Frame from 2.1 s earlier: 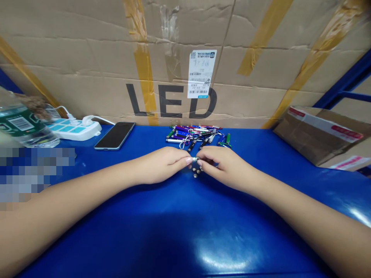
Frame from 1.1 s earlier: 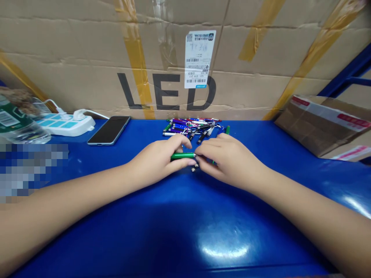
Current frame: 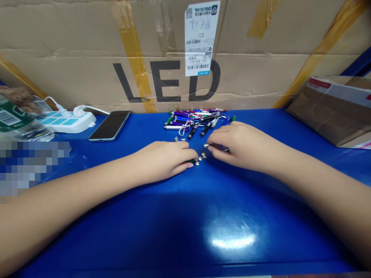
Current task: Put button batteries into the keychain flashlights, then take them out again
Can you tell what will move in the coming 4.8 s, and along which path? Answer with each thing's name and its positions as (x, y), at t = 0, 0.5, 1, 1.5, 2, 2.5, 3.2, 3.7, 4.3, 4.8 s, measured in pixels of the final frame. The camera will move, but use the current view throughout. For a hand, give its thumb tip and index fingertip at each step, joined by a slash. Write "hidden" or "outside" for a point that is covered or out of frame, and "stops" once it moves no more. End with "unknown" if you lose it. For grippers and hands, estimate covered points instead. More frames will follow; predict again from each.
green keychain flashlight: hidden (184, 160) (186, 150) (180, 158) (169, 157) stops
left hand: (190, 164)/(194, 162) (188, 165)/(186, 159) (192, 154)/(195, 148) (184, 160)/(184, 158) (192, 163)/(198, 144) (192, 155)/(198, 149) (170, 140)/(171, 141) (180, 134)/(178, 137) (196, 130)/(195, 125) (210, 117)/(215, 113)
right hand: (212, 149)/(215, 153) (213, 150)/(218, 153) (209, 151)/(211, 156) (207, 152)/(210, 157) (201, 155)/(203, 160) (196, 153)/(200, 163) (211, 147)/(211, 150) (210, 154)/(209, 157) (222, 134)/(220, 137) (223, 122)/(216, 111)

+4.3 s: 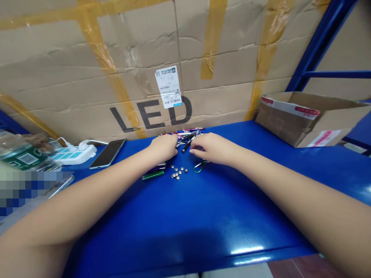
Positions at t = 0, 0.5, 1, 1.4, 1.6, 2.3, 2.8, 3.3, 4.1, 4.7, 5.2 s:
black keychain flashlight: hidden (182, 138) (171, 155) (173, 154) (173, 156) (172, 155) (172, 156) (174, 156) (165, 164) (171, 158) (171, 161)
black carabiner clip: hidden hidden hidden (178, 152) (181, 151) (204, 156) (203, 164) stops
left hand: (176, 149)/(175, 145) (177, 140)/(183, 136) (172, 157)/(175, 154) (171, 159)/(176, 152) (175, 160)/(177, 158) (171, 158)/(172, 154) (174, 161)/(175, 156) (170, 159)/(172, 153) (171, 155)/(169, 171) (173, 155)/(167, 168) (174, 158)/(169, 167)
right hand: (192, 151)/(193, 153) (189, 142)/(185, 134) (178, 158)/(181, 157) (181, 159)/(186, 156) (182, 154)/(189, 155) (203, 155)/(212, 159) (181, 153)/(183, 155) (176, 157)/(183, 161) (179, 160)/(182, 166) (177, 159)/(180, 163) (178, 162)/(182, 163)

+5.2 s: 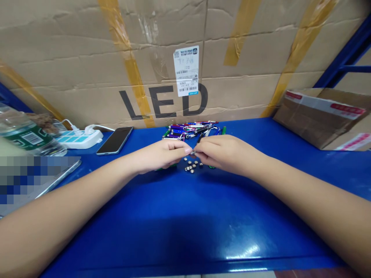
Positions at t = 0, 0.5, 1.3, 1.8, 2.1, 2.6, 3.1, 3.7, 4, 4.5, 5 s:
black keychain flashlight: (190, 153) (185, 154) (179, 156) (182, 162) (173, 163) (173, 165) (166, 171) stops
purple keychain flashlight: hidden hidden hidden hidden hidden hidden hidden hidden hidden (187, 131) (189, 115)
left hand: (194, 149)/(186, 159) (190, 176)/(188, 172) (184, 160)/(187, 159) (181, 162)/(188, 163) (169, 162)/(176, 167) (176, 173)/(175, 165) (183, 155)/(187, 152) (181, 151)/(181, 152) (179, 150)/(182, 147) (185, 139)/(180, 138) (190, 116)/(186, 118)
right hand: (197, 154)/(200, 156) (209, 142)/(211, 146) (205, 151)/(205, 154) (204, 155)/(205, 156) (200, 157)/(201, 158) (193, 167)/(197, 169) (194, 153)/(190, 152) (199, 151)/(194, 151) (199, 151)/(195, 151) (207, 139)/(203, 140) (209, 135)/(204, 126)

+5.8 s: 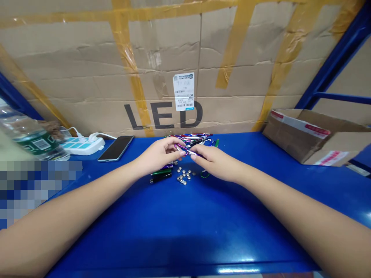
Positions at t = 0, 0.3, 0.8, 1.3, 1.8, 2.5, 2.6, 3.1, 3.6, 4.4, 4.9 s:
purple keychain flashlight: (187, 151) (194, 156) (195, 157) (197, 154) (193, 157) (213, 142) (216, 139) (202, 151) (184, 165) (188, 159) (190, 160)
purple carabiner clip: (177, 147) (184, 154) (184, 152) (184, 150) (184, 149) (196, 152) (204, 160) (200, 167) stops
left hand: (186, 154)/(185, 147) (186, 158)/(188, 156) (185, 157)/(174, 165) (184, 154)/(178, 166) (181, 154)/(177, 158) (195, 156)/(190, 160) (202, 162)/(194, 164) (191, 160)/(190, 151) (178, 167)/(175, 165) (180, 161)/(178, 159) (179, 152)/(171, 164)
right hand: (190, 155)/(191, 160) (192, 156)/(189, 158) (190, 158)/(189, 157) (190, 155)/(189, 155) (189, 159)/(189, 158) (205, 144)/(207, 144) (206, 141)/(208, 140) (195, 152)/(196, 157) (179, 165)/(187, 176) (180, 160)/(184, 169) (183, 163)/(186, 162)

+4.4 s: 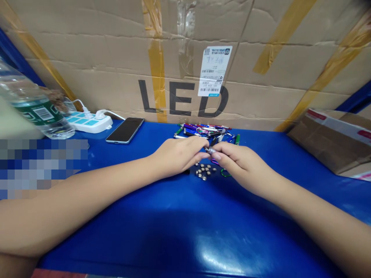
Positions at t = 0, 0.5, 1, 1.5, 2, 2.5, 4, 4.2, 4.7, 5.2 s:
purple keychain flashlight: (213, 152) (216, 154) (215, 154) (216, 156) (212, 160) (216, 158) (183, 178) stops
black keychain flashlight: hidden hidden hidden hidden (216, 144) (216, 144) (216, 144) (216, 144) (210, 153) (216, 155)
left hand: (207, 154)/(201, 151) (209, 142)/(197, 156) (208, 144)/(195, 158) (198, 143)/(183, 153) (183, 130)/(175, 144) (188, 136)/(176, 146) (188, 143)/(183, 145) (188, 140)/(184, 144) (196, 142)/(196, 136) (198, 141)/(200, 145)
right hand: (211, 153)/(212, 163) (210, 156)/(209, 155) (209, 157)/(210, 156) (208, 158)/(207, 156) (213, 160)/(205, 159) (216, 156)/(208, 151) (212, 144)/(205, 142) (217, 147)/(206, 145) (214, 135)/(223, 135) (218, 138)/(219, 135)

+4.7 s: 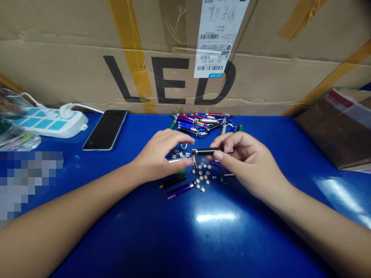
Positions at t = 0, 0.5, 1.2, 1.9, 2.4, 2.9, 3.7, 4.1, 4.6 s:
black keychain flashlight: (209, 151) (215, 153) (223, 166) (218, 175) (209, 167) (274, 132) (212, 177) (216, 190) (216, 180)
black carabiner clip: (195, 161) (189, 156) (202, 161) (201, 164) (210, 160) (246, 172) (240, 164) stops
left hand: (193, 159)/(193, 145) (196, 157)/(198, 158) (203, 169)/(204, 166) (195, 169)/(185, 167) (206, 163)/(196, 179) (245, 172)/(227, 167) (217, 174)/(198, 180) (220, 181)/(195, 185) (224, 183)/(203, 191)
right hand: (216, 151)/(229, 151) (221, 152)/(223, 148) (213, 170)/(211, 167) (206, 176)/(204, 162) (220, 182)/(188, 179) (292, 145)/(292, 139) (221, 178)/(221, 188) (223, 180)/(221, 205) (227, 184)/(225, 190)

